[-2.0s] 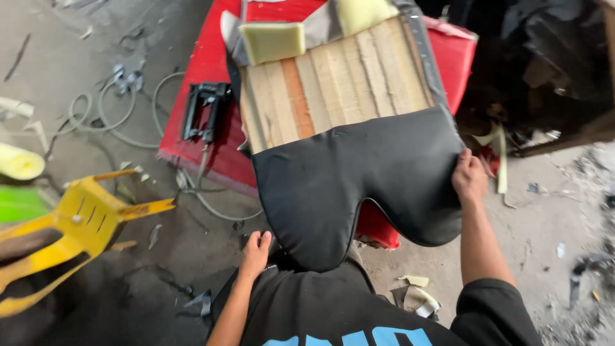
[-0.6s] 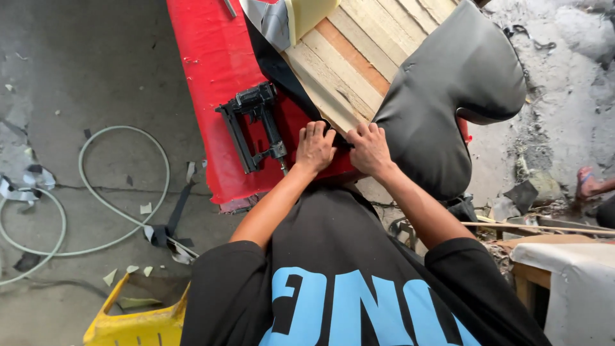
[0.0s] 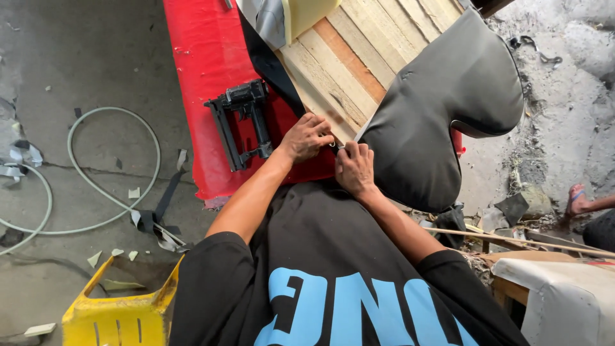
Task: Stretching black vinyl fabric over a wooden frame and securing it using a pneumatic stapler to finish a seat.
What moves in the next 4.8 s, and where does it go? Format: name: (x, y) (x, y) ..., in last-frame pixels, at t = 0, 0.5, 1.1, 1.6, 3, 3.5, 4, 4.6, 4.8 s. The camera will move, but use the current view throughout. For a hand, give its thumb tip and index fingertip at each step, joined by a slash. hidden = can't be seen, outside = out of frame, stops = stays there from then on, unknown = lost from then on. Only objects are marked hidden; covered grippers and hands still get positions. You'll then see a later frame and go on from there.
wooden seat frame with black vinyl cover: (394, 72) (401, 71) (405, 72) (404, 76) (374, 80) (361, 96) (379, 86) (416, 86) (414, 83)
black pneumatic stapler: (241, 121) (241, 121) (241, 121) (241, 121) (241, 121) (241, 121) (241, 121) (261, 159) (296, 174)
left hand: (321, 139)/(328, 140) (335, 149)/(342, 147) (344, 160)/(341, 158) (377, 143)/(368, 141) (329, 115)/(327, 117) (345, 112)/(343, 112) unknown
right hand: (337, 160)/(343, 159) (353, 162)/(353, 148) (356, 169)/(359, 162) (356, 156)/(371, 148) (341, 135)/(360, 141) (337, 135)/(354, 136) (341, 138)/(360, 133) (349, 136)/(365, 111) (351, 136)/(364, 113)

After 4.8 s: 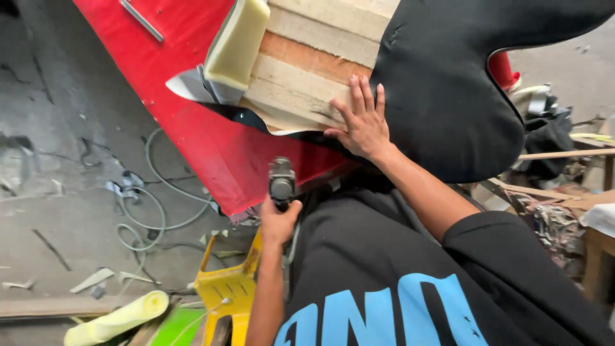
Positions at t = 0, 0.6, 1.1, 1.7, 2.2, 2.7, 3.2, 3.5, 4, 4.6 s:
wooden seat frame with black vinyl cover: (389, 38) (391, 37) (390, 35) (375, 45) (357, 58) (343, 60) (332, 63) (327, 66) (367, 36) (386, 40)
black pneumatic stapler: (282, 187) (324, 169) (339, 173) (270, 191) (277, 178) (277, 178) (277, 178) (277, 178) (263, 173) (235, 159)
left hand: (295, 205)/(287, 195) (328, 197)/(325, 189) (340, 197)/(336, 189) (286, 202)/(262, 185) (244, 159)/(240, 144) (250, 109)/(253, 108) (245, 108)/(243, 108) (244, 117)/(227, 114) (279, 194)/(260, 170) (253, 174)/(254, 170)
right hand: (324, 136)/(332, 102) (326, 132)/(332, 103) (341, 117)/(336, 101) (294, 136)/(302, 113) (255, 142)/(270, 126) (264, 132)/(280, 124) (267, 122)/(285, 117) (259, 125)/(273, 115) (261, 119)/(277, 110) (265, 118)/(272, 110)

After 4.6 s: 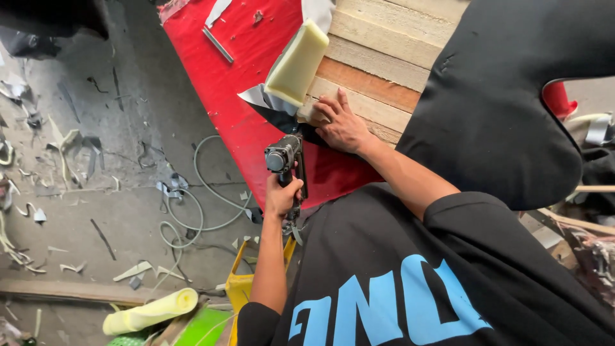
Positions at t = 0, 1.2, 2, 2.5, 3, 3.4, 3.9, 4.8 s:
wooden seat frame with black vinyl cover: (437, 62) (436, 63) (436, 64) (434, 67) (435, 70) (430, 84) (418, 100) (429, 76)
black pneumatic stapler: (286, 165) (302, 176) (325, 169) (343, 174) (308, 186) (311, 195) stops
left hand: (302, 180)/(303, 177) (315, 197)/(311, 198) (329, 197)/(326, 198) (342, 200)/(340, 196) (321, 202)/(301, 182) (377, 186)/(378, 172) (396, 180)/(392, 174) (387, 181)/(387, 184)
right hand: (314, 131)/(321, 124) (341, 147)/(345, 140) (347, 145)/(350, 141) (347, 144)/(349, 140) (409, 152)/(413, 136) (424, 194)/(435, 182) (420, 237)/(427, 228) (406, 174)/(414, 157)

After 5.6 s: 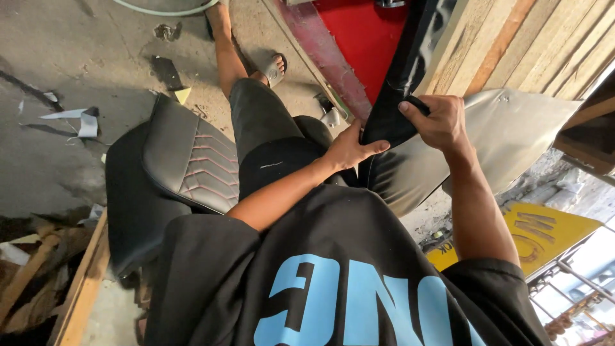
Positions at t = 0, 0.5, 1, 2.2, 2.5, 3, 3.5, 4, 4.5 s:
wooden seat frame with black vinyl cover: (492, 94) (496, 95) (504, 98) (477, 104) (487, 99) (511, 109) (492, 99) (493, 102) (513, 90)
black pneumatic stapler: outside outside outside (397, 111) (376, 105) outside outside stops
left hand: (393, 141)/(372, 129) (393, 142)/(372, 124) (369, 0)/outside (372, 127)/(372, 114) (354, 122)/(356, 104) (352, 2)/outside (394, 102)/(396, 90) (403, 122)/(403, 111) (447, 78)/(450, 71)
right hand: (402, 103)/(424, 125) (408, 99)/(420, 111) (410, 91)/(421, 109) (411, 92)/(409, 97) (413, 96)/(411, 98) (416, 155)/(435, 159) (374, 138)/(396, 151) (381, 131)/(394, 140) (416, 100)/(417, 110)

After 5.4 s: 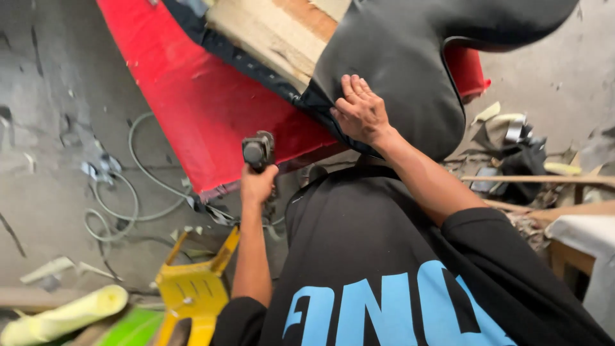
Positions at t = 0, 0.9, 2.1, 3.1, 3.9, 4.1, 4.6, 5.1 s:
wooden seat frame with black vinyl cover: (354, 24) (351, 23) (359, 2) outside (345, 15) (343, 11) (340, 3) outside
black pneumatic stapler: (259, 159) (301, 147) (244, 122) (233, 127) stops
left hand: (279, 168)/(266, 158) (304, 167)/(301, 167) (257, 138)/(246, 136) (343, 130)/(335, 140) (333, 118)/(330, 128) stops
right hand: (330, 107)/(341, 105) (335, 108)/(343, 108) (334, 110)/(350, 106) (329, 104)/(328, 89) (318, 102)/(303, 104) (315, 104)/(300, 103) (310, 96)/(291, 91) (315, 99)/(302, 105)

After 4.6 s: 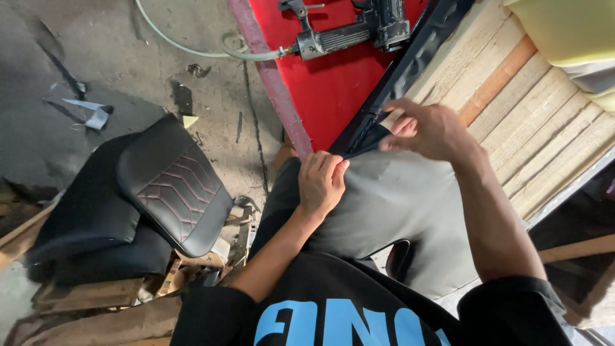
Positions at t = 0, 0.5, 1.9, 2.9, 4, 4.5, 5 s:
left hand: (348, 160)/(341, 162) (350, 163)/(344, 162) (344, 199)/(326, 154) (340, 178)/(325, 157) (345, 163)/(338, 161) (350, 161)/(346, 164) (358, 155)/(347, 155)
right hand: (383, 144)/(385, 113) (373, 144)/(369, 128) (380, 188)/(359, 168) (350, 185)/(348, 169) (365, 139)/(370, 130) (367, 150)/(375, 129) (369, 136)/(374, 129)

